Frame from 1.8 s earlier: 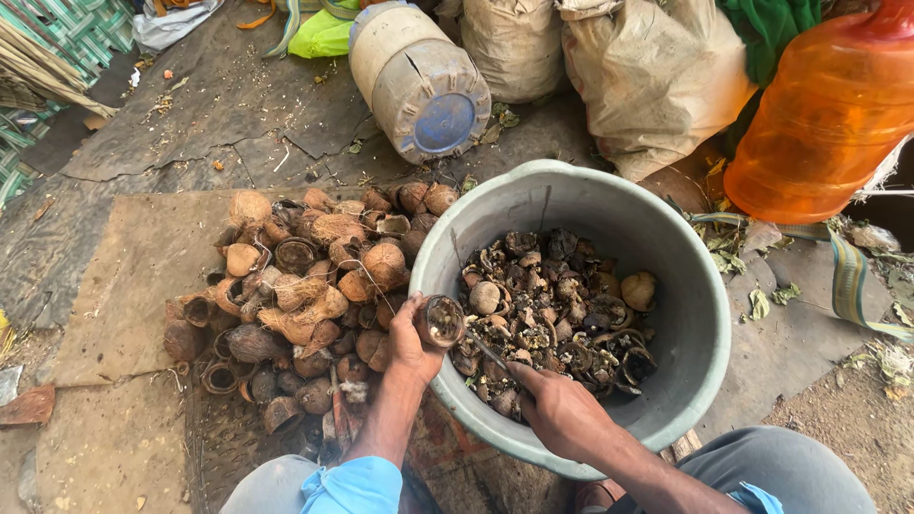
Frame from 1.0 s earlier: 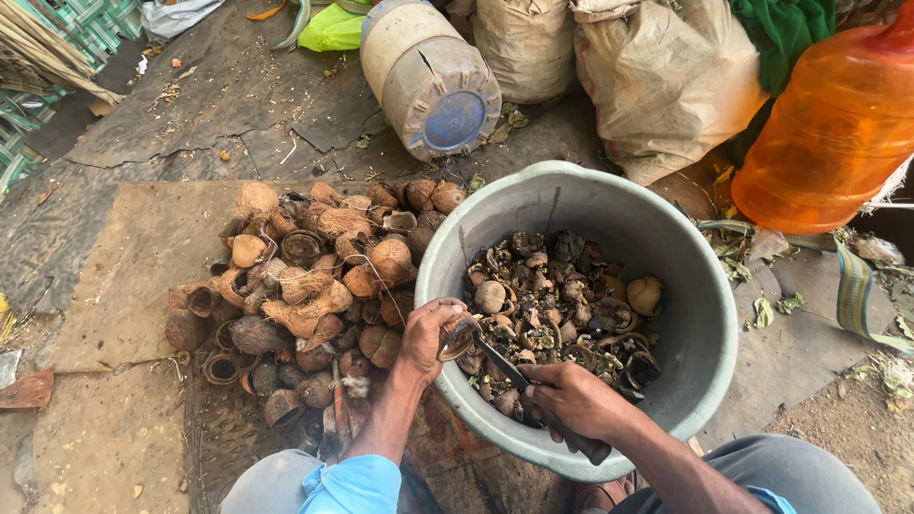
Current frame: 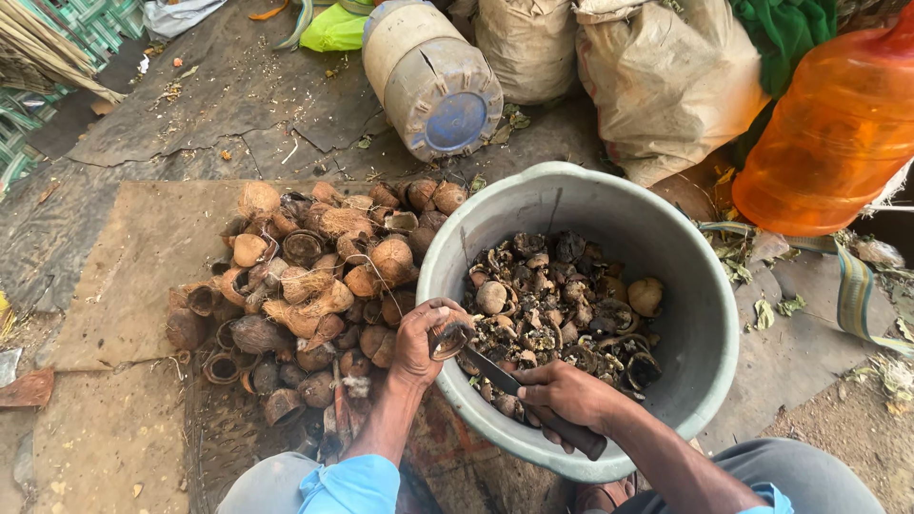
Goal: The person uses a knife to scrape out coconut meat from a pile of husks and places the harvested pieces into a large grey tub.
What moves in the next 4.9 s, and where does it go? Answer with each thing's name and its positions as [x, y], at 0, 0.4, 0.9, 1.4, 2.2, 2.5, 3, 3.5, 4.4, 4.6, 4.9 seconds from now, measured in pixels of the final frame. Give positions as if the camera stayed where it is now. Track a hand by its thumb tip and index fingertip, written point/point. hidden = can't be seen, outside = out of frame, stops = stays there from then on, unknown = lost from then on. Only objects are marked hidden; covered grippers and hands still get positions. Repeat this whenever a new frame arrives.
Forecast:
brown coconut shell half: [448, 340] [432, 332] [434, 335] [437, 338] [446, 325] [444, 313] [432, 322] [447, 321] [429, 319] [439, 322] [455, 330]
dark-handled knife: [520, 391] [507, 391] [508, 390] [493, 404] [512, 380] [521, 368] [514, 372] [503, 376] [483, 370] [500, 375] [499, 382]
left hand: [441, 313]/[455, 307] [413, 304]/[428, 299] [429, 308]/[445, 301] [426, 311]/[442, 306] [425, 302]/[443, 297] [462, 308]/[438, 300] [412, 296]/[429, 292] [446, 304]/[446, 299] [405, 297]/[417, 293] [427, 297]/[439, 297] [447, 308]/[452, 302]
right hand: [521, 394]/[504, 382] [509, 387]/[491, 380] [511, 390]/[515, 408] [488, 399]/[491, 424] [535, 420]/[516, 373] [533, 398]/[532, 366] [536, 416]/[524, 369] [535, 410]/[514, 373] [493, 401]/[486, 369] [523, 413]/[504, 377] [532, 416]/[506, 381]

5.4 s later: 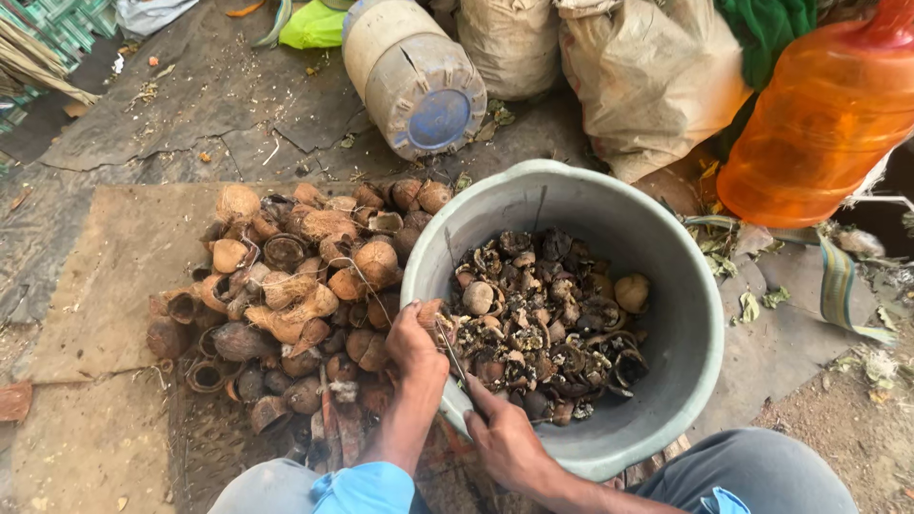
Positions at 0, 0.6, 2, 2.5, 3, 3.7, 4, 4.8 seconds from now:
dark-handled knife: [466, 383] [485, 384] [466, 391] [471, 393] [466, 393] [477, 394] [466, 392] [475, 390]
left hand: [413, 302]/[422, 297] [423, 307]/[438, 304] [409, 314]/[425, 307] [408, 309]/[432, 306] [415, 319]/[433, 308] [408, 305]/[437, 297] [416, 309]/[433, 300] [440, 308]/[441, 301]
right hand: [471, 417]/[467, 375] [503, 421]/[485, 386] [467, 409]/[458, 383] [487, 422]/[465, 383] [462, 408]/[451, 376] [489, 419]/[465, 384] [482, 416]/[460, 377] [492, 407]/[477, 376]

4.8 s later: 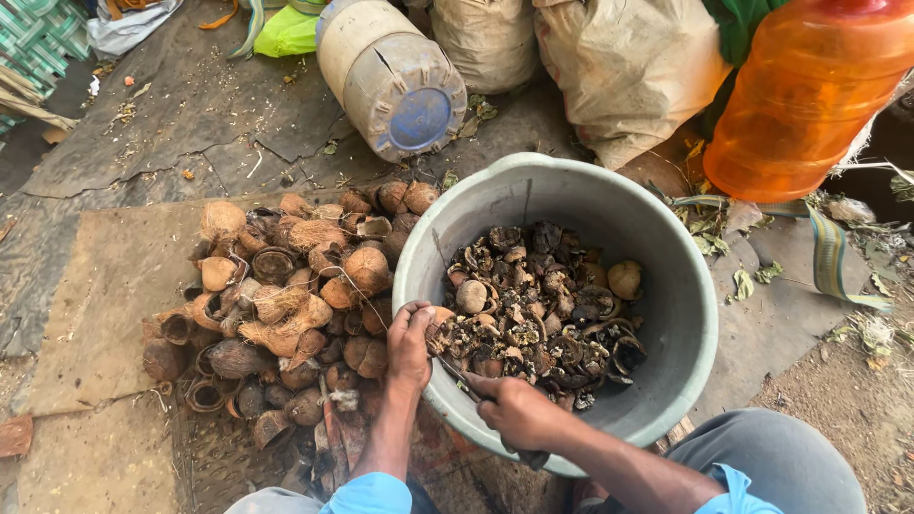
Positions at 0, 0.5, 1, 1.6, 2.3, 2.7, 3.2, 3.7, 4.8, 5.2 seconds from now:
brown coconut shell half: [437, 327] [430, 326] [435, 332] [438, 330] [434, 325] [437, 309] [416, 314] [418, 330] [410, 326] [424, 332]
dark-handled knife: [470, 390] [467, 393] [461, 377] [470, 389] [475, 387] [485, 370] [491, 381] [473, 396] [479, 394] [480, 388]
left hand: [431, 309]/[432, 302] [414, 309]/[421, 305] [413, 309]/[420, 303] [417, 315]/[426, 303] [431, 305]/[427, 303] [462, 312]/[427, 289] [390, 301]/[405, 294] [402, 306]/[418, 301] [390, 303]/[406, 296] [411, 313]/[421, 305]
right hand: [488, 406]/[471, 375] [476, 416]/[463, 379] [469, 400]/[458, 361] [476, 405]/[464, 377] [489, 412]/[476, 376] [503, 403]/[498, 365] [508, 407]/[486, 367] [487, 410]/[475, 385] [501, 424]/[483, 388] [506, 401]/[500, 383]

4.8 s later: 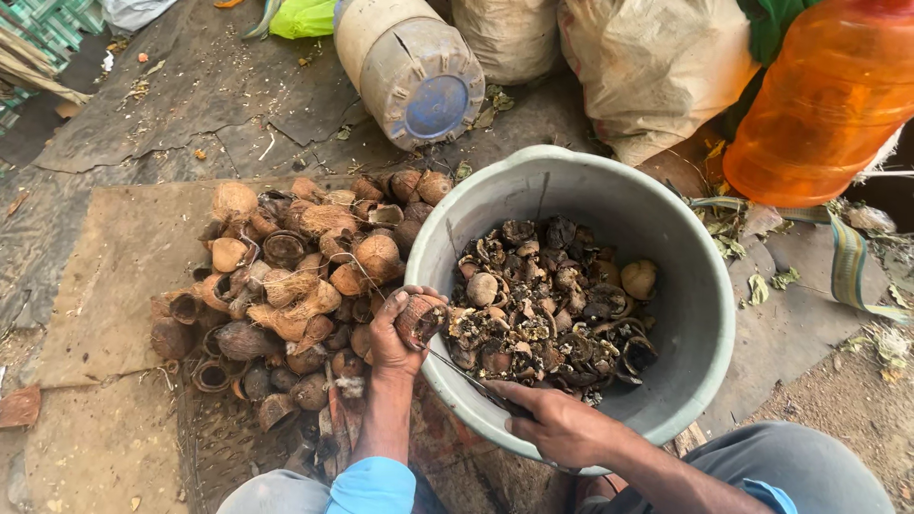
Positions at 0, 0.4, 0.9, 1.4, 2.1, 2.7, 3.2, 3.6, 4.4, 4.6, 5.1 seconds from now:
dark-handled knife: [488, 391] [488, 385] [481, 367] [499, 379] [481, 372] [479, 363] [480, 357] [495, 357] [477, 381] stops
left hand: [401, 296]/[417, 290] [421, 307]/[431, 300] [400, 301]/[406, 300] [407, 293]/[420, 288] [414, 300]/[428, 293] [412, 301]/[418, 291] [375, 291]/[392, 283] [373, 293]/[399, 282] [412, 306]/[417, 293] [398, 303]/[401, 293] [395, 305]/[409, 291]
right hand: [511, 423]/[492, 385] [515, 399]/[509, 380] [512, 393]/[503, 358] [500, 392]/[502, 403] [514, 399]/[498, 367] [524, 406]/[496, 358] [512, 395]/[499, 349] [514, 407]/[502, 356] [488, 415]/[478, 381] [480, 423]/[470, 383] [489, 425]/[477, 382]

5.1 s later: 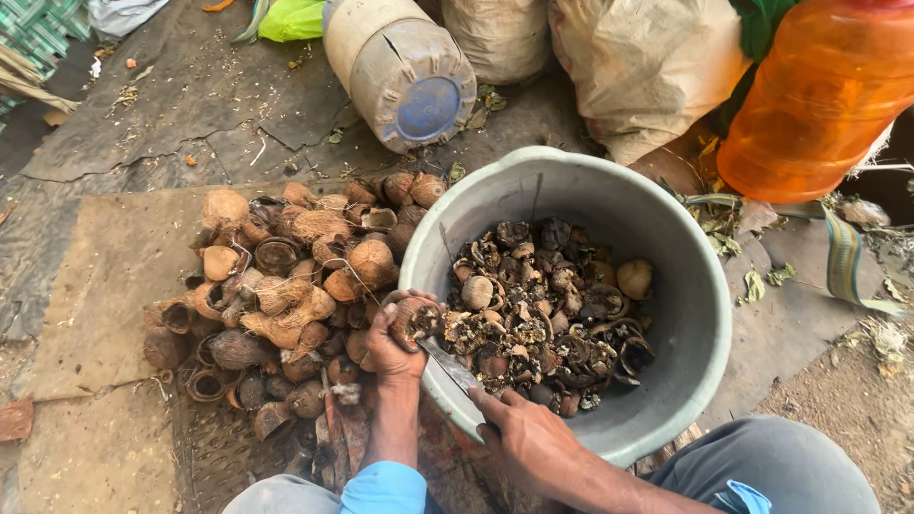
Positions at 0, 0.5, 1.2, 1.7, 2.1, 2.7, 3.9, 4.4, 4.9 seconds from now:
brown coconut shell half: [416, 323] [416, 321] [419, 327] [427, 321] [433, 324] [431, 335] [433, 335] [428, 328] [416, 321]
right hand: [488, 431]/[476, 388] [468, 430]/[464, 384] [487, 434]/[475, 391] [479, 422]/[464, 383] [465, 419]/[464, 378] [472, 424]/[463, 383] [456, 425]/[447, 380] [472, 426]/[461, 385] [479, 424]/[475, 366]

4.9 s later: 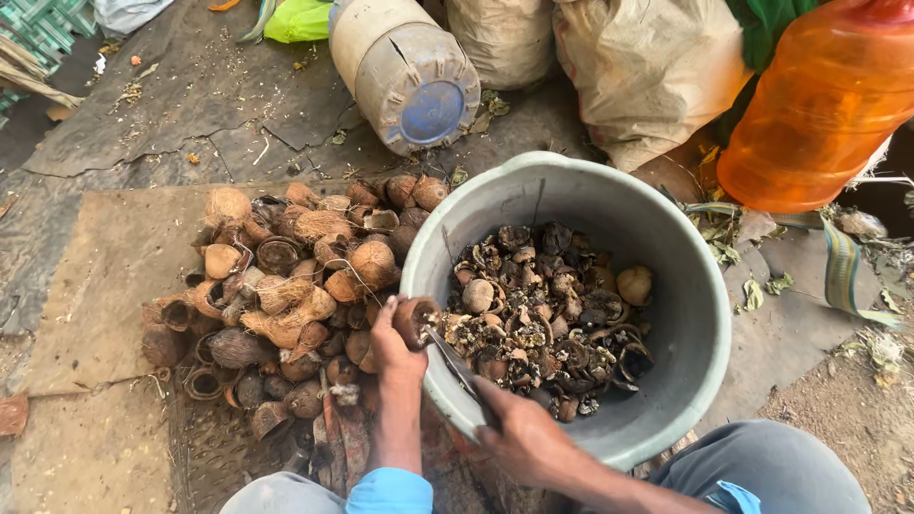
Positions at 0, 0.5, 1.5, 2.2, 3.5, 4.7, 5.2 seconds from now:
brown coconut shell half: [416, 321] [416, 328] [418, 334] [427, 329] [415, 326] [426, 323] [435, 314]
dark-handled knife: [470, 384] [481, 382] [472, 404] [473, 394] [479, 387] [469, 388] [486, 372]
left hand: [391, 303]/[403, 296] [398, 314]/[413, 301] [399, 315]/[418, 304] [405, 310]/[420, 299] [391, 306]/[407, 297] [409, 304]/[424, 296] [436, 313]/[432, 292]
right hand: [478, 424]/[475, 366] [503, 427]/[490, 386] [496, 437]/[478, 396] [486, 419]/[479, 390] [487, 420]/[481, 385] [485, 419]/[480, 382] [498, 403]/[491, 369]

